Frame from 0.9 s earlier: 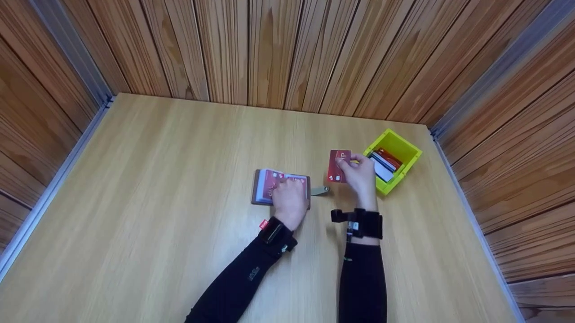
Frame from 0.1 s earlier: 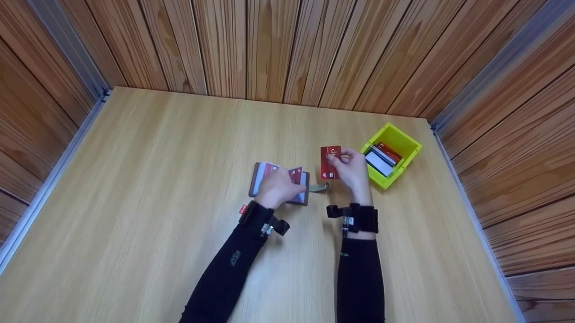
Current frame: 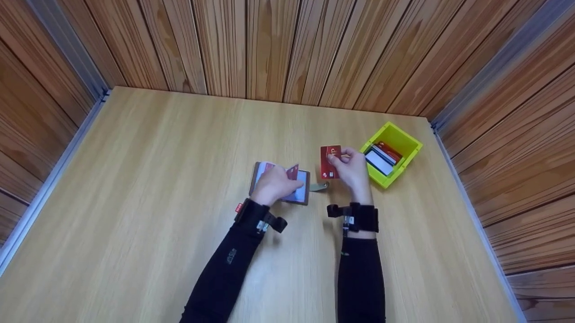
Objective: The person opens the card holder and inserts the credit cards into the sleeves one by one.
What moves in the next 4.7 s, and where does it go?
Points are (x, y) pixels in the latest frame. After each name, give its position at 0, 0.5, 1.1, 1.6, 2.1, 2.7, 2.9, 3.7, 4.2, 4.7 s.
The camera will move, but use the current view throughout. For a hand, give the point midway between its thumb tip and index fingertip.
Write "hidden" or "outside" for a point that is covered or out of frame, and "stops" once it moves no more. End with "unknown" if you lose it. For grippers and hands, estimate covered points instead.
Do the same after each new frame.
red credit card: (331, 162) (321, 166) (308, 168) (300, 167) (295, 175) (297, 173) (299, 172) (295, 171) (297, 170) (290, 180)
left hand: (300, 185) (273, 171) stops
right hand: (337, 156) (329, 160) (319, 165) (311, 168) (306, 176) (309, 175) (311, 173) (306, 174) (310, 173) (299, 182)

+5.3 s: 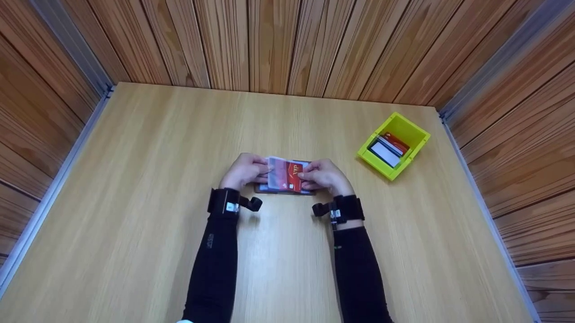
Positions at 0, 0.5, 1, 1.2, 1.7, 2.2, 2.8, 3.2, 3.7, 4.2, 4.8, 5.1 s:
red credit card: (292, 177) (285, 175) (281, 174) (281, 174) (281, 173) (279, 174) (279, 175) (273, 177) hidden hidden hidden hidden
left hand: (276, 168) (277, 167) (279, 170) (278, 170) (278, 168) (276, 167) (274, 169) (268, 168) (281, 165) (295, 172) (282, 174) (281, 174)
right hand: (304, 176) (296, 173) (297, 173) (296, 172) (294, 176) (304, 168) (320, 179) (314, 182) (301, 183) (303, 182) (295, 176) (288, 179)

